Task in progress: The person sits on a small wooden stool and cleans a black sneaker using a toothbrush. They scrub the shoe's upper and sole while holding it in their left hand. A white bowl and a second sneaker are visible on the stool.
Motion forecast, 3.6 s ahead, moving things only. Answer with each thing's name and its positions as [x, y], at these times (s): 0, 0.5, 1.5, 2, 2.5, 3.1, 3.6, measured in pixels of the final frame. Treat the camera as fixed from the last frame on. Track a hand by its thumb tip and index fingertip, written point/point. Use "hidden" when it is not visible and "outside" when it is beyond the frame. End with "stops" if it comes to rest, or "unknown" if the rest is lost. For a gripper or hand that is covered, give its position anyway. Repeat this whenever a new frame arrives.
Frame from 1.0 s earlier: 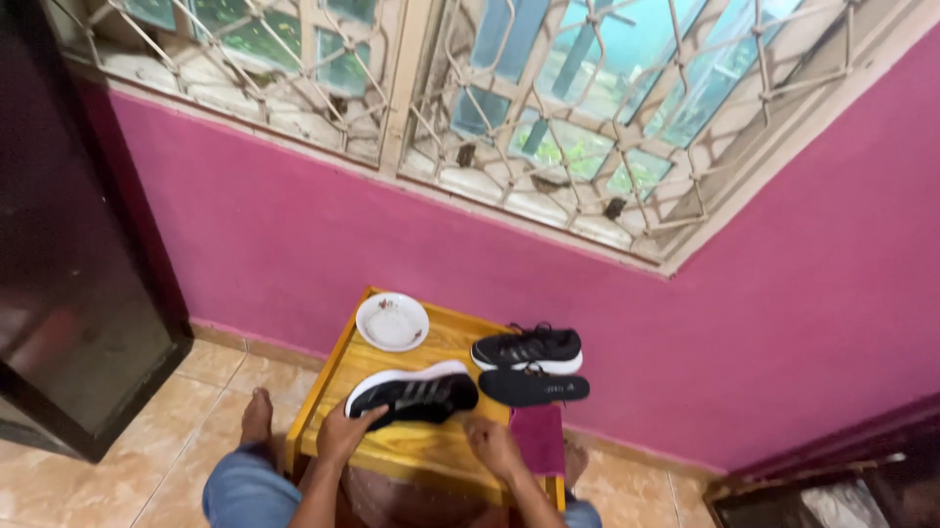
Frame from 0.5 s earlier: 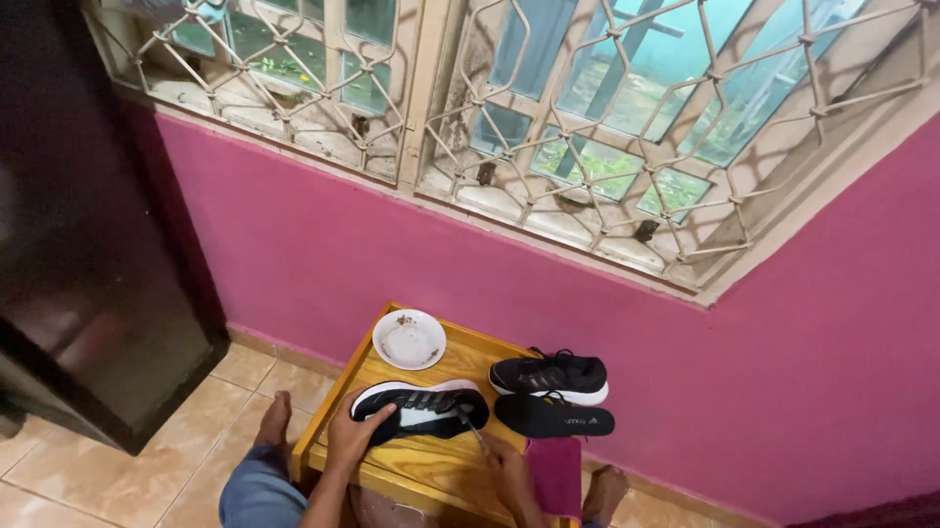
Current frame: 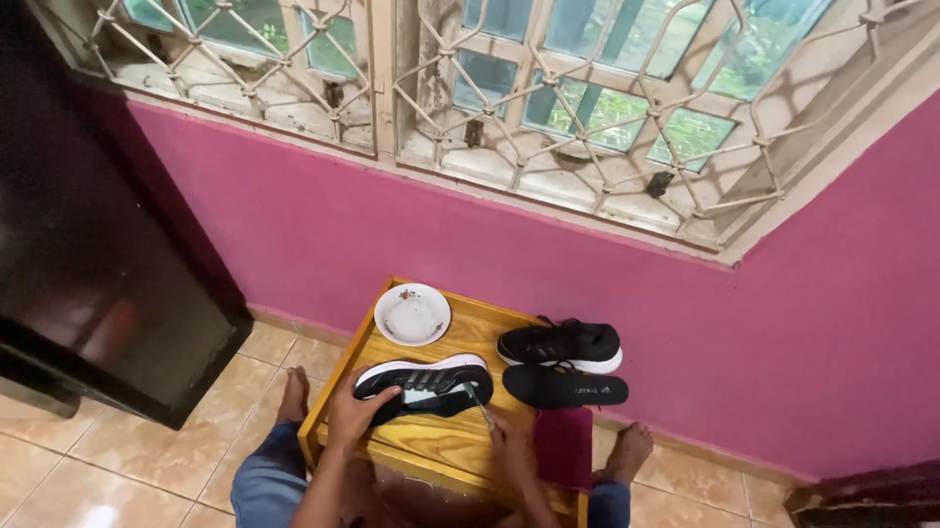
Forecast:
black sneaker with white sole: [423, 387] [428, 382] [422, 398] [423, 407] [425, 415] [425, 411] [422, 397]
toothbrush: [482, 408] [472, 406] [487, 415] [494, 431] hidden hidden [488, 420]
left hand: [396, 387]/[376, 369] [398, 382]/[383, 355] [434, 413]/[406, 366] [431, 433]/[411, 381] [435, 448]/[416, 387] [419, 436]/[432, 373] [414, 399]/[420, 363]
right hand: [492, 426]/[483, 412] [487, 424]/[477, 409] [500, 430]/[496, 412] [503, 440]/[498, 420] [506, 441]/[504, 422] [498, 455]/[492, 431] [501, 443]/[493, 415]

